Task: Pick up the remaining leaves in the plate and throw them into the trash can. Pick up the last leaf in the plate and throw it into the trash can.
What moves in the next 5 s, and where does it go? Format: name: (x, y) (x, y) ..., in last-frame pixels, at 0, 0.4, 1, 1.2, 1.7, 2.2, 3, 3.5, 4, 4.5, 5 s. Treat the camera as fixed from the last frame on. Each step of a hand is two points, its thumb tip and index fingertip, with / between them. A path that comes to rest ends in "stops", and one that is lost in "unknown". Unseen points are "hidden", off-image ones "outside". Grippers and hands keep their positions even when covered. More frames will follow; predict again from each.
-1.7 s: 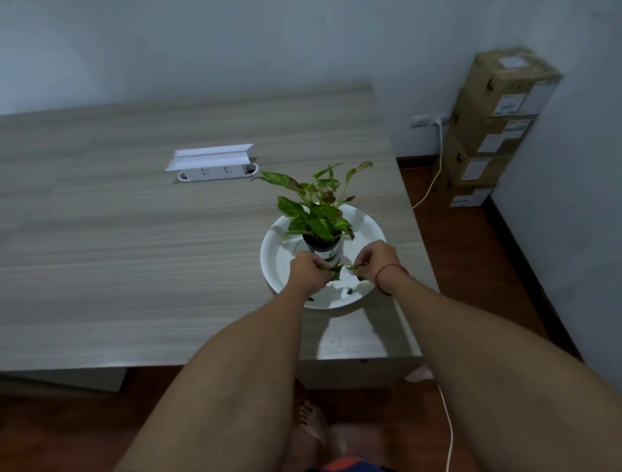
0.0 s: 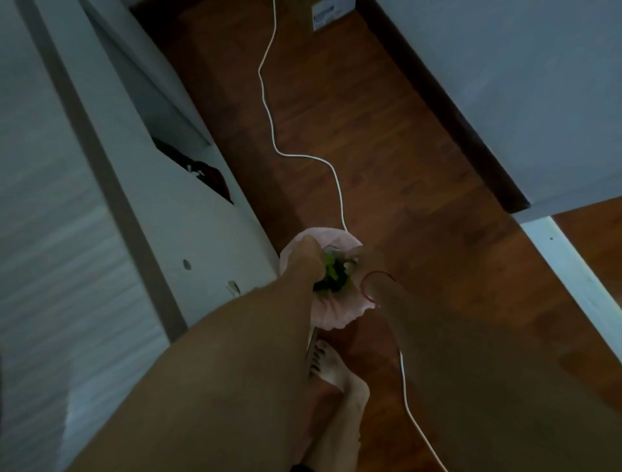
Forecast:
right hand: (348, 260)/(348, 257) (339, 255)/(351, 249) (359, 221)/(362, 230) (359, 182)/(358, 188) unknown

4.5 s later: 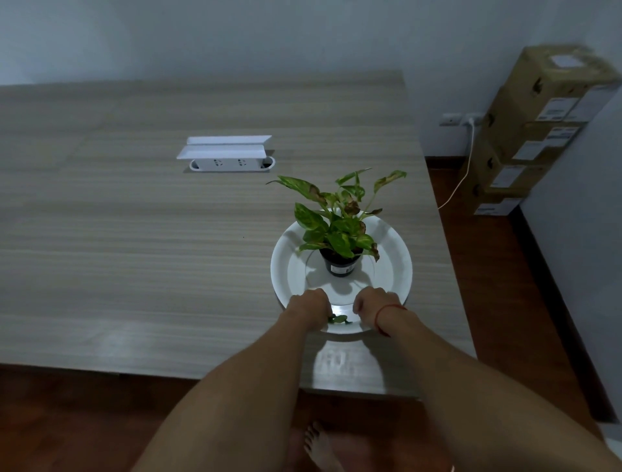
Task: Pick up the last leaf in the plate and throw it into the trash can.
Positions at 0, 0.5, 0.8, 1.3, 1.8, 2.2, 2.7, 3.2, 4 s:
small green leaf scraps: (338, 319) (339, 318) (338, 316) (339, 314) (341, 310) (358, 296) (524, 328) hidden hidden
left hand: (320, 320)/(323, 309) (330, 319)/(333, 313) (328, 314)/(333, 310) (332, 317)/(335, 309) (325, 306)/(328, 309) (340, 297)/(342, 303) (480, 309)/(476, 312) (502, 324)/(506, 324) (457, 329)/(452, 323)
right hand: (365, 312)/(356, 305) (347, 322)/(341, 309) (346, 316)/(341, 311) (348, 312)/(341, 309) (351, 308)/(347, 313) (367, 291)/(364, 296) (524, 331)/(533, 339) (515, 334)/(517, 338) (481, 343)/(474, 342)

